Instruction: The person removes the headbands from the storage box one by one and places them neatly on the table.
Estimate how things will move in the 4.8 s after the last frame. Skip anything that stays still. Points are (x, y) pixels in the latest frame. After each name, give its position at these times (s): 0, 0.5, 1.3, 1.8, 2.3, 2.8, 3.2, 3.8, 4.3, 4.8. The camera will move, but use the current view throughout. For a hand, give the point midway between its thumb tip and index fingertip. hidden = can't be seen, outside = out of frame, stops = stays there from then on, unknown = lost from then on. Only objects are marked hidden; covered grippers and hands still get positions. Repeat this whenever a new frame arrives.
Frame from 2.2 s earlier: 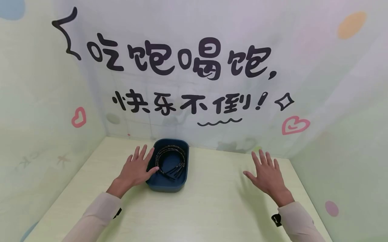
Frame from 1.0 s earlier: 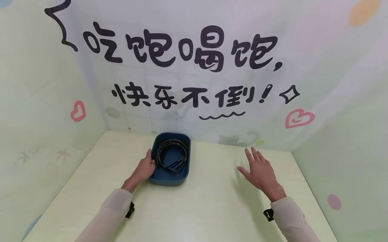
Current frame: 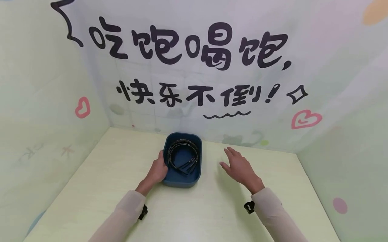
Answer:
black toothed headband: hidden hidden hidden (181, 155) (180, 156) (184, 155) (193, 149) (209, 149) (217, 150) (220, 156)
right hand: (218, 156) (199, 153) (184, 152) (185, 152) (183, 152) (188, 152) (201, 147) (215, 147) (223, 149) (226, 153)

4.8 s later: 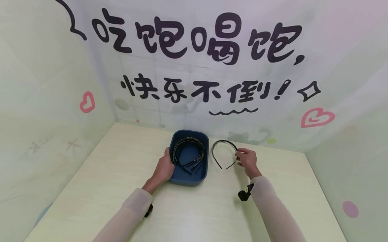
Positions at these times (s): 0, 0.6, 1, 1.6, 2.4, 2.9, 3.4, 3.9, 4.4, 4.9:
right hand: (231, 151) (230, 155) (230, 156) (230, 157) (226, 149) (205, 144) (189, 148) stops

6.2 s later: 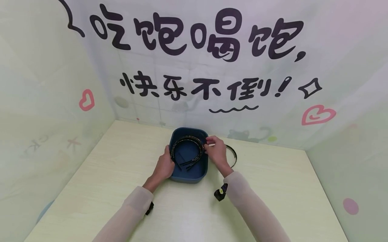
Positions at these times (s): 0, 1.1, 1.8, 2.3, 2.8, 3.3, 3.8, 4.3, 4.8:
black toothed headband: (189, 151) (228, 147) (241, 154) (250, 158) stops
right hand: (200, 142) (234, 144) (247, 153) (256, 158) (258, 159) (258, 159) (253, 151) (219, 144) (196, 148)

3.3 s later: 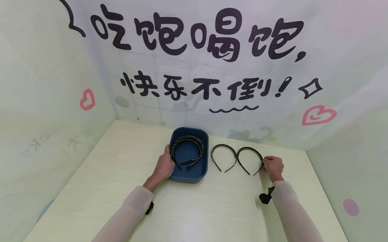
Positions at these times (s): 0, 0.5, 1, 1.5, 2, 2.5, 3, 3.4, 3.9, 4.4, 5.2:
right hand: (259, 159) (253, 151) (219, 143) (196, 147) (191, 150) (191, 147) (193, 147) (192, 147) (191, 146) (192, 146) (203, 142)

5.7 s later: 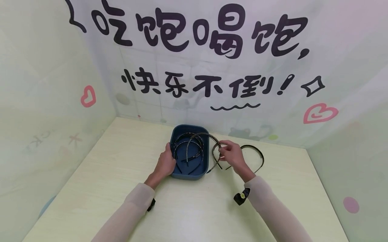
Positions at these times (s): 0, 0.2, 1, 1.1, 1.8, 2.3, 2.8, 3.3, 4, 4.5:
black toothed headband: (203, 151) (207, 156) (222, 176) (223, 179) (222, 188) stops
right hand: (214, 145) (217, 148) (230, 169) (231, 171) (231, 180) (230, 181) (232, 177) (211, 157) (191, 151) (189, 149)

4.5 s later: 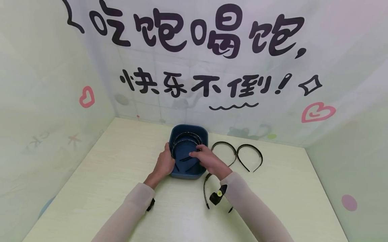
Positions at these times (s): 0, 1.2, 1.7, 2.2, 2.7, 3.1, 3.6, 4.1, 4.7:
black toothed headband: (186, 154) (184, 148) (183, 147) (186, 150) (189, 151) (190, 147) (220, 140) (246, 145) (261, 154)
right hand: (188, 149) (191, 144) (187, 147) (189, 147) (195, 144) (200, 144) (225, 141) (251, 148) (267, 156)

